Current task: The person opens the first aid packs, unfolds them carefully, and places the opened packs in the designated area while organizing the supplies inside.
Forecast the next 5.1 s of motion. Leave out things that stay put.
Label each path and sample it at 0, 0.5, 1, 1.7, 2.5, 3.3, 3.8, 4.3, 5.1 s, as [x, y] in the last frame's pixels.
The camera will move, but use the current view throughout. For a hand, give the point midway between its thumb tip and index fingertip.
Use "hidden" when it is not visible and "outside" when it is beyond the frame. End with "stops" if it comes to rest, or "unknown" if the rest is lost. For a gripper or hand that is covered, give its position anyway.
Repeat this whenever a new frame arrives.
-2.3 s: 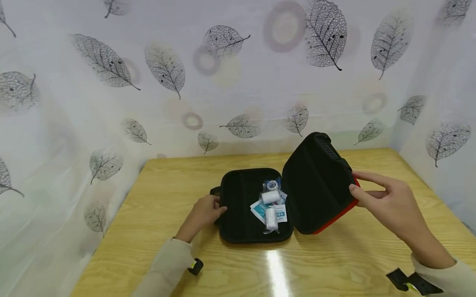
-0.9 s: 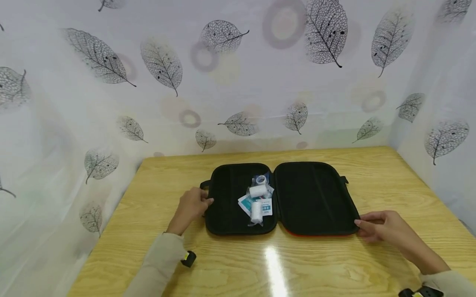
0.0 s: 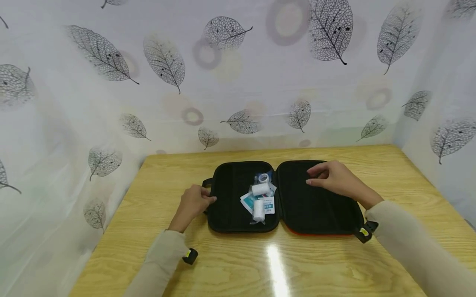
wrapped white gauze roll: [260, 189] [260, 189] [261, 188] [261, 185] [291, 171] [330, 169] [329, 172] [325, 175] [319, 177]
right hand: [307, 178] [274, 182] [264, 189] [264, 187] [296, 171] [334, 169] [334, 173] [329, 176] [323, 177]

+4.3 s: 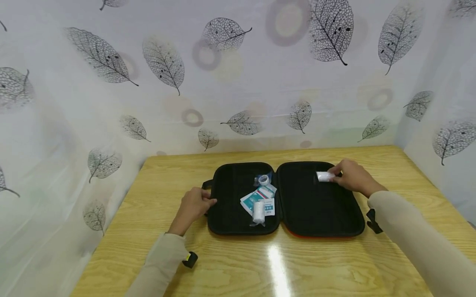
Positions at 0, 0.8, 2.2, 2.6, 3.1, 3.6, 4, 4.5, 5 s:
wrapped white gauze roll: [326, 177] [320, 179] [310, 179] stops
right hand: [329, 177] [324, 179] [325, 172] [306, 175] [274, 199] [261, 210] [256, 213] stops

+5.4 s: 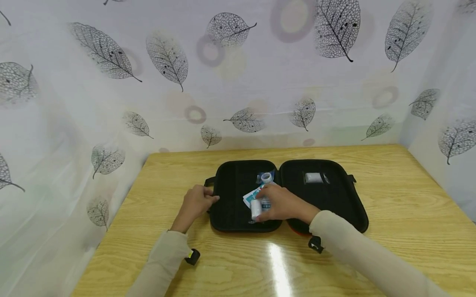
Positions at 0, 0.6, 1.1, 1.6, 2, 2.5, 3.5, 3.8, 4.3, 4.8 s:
wrapped white gauze roll: [256, 210] [256, 206] [276, 185] [314, 183] [337, 186] [336, 189] [336, 191] [333, 192] [332, 192] [327, 194]
right hand: [256, 210] [256, 207] [277, 186] [314, 184] [336, 187] [337, 190] [339, 189] [335, 190] [336, 192] [331, 193]

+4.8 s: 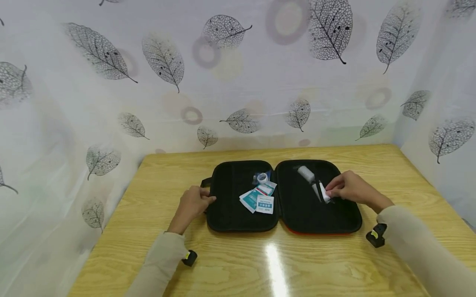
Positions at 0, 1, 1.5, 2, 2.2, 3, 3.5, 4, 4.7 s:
medical tape roll in blue wrapper: [262, 177] [262, 177] [262, 177] [262, 177] [262, 178] [256, 175] [256, 174] [257, 174] [277, 163]
right hand: [326, 193] [317, 180] [283, 171] [266, 174] [264, 176] [260, 174] [258, 178] [259, 177] [280, 166]

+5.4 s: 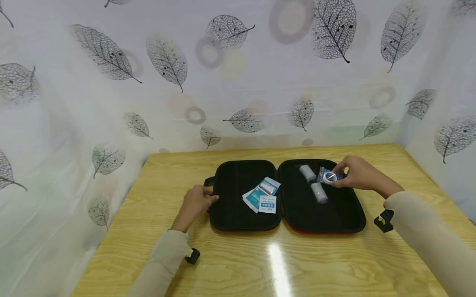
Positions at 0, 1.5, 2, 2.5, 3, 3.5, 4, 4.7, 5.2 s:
medical tape roll in blue wrapper: [329, 177] [339, 207] [334, 208] [331, 208] [326, 207] stops
left hand: [215, 196] [215, 197] [215, 196] [215, 196] [215, 196] [214, 194] [230, 189] [258, 196] [263, 198]
right hand: [331, 182] [340, 209] [336, 209] [336, 208] [334, 206] [349, 194] [353, 196] stops

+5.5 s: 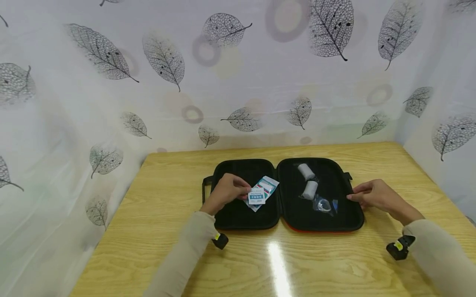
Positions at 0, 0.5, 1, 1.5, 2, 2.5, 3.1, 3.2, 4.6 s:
small white alcohol wipe packet: [257, 196] [224, 182] [226, 177] [234, 176] stops
left hand: [250, 190] [217, 177] [220, 172] [226, 171] [231, 169] [227, 176] [238, 194] [240, 196] [248, 203]

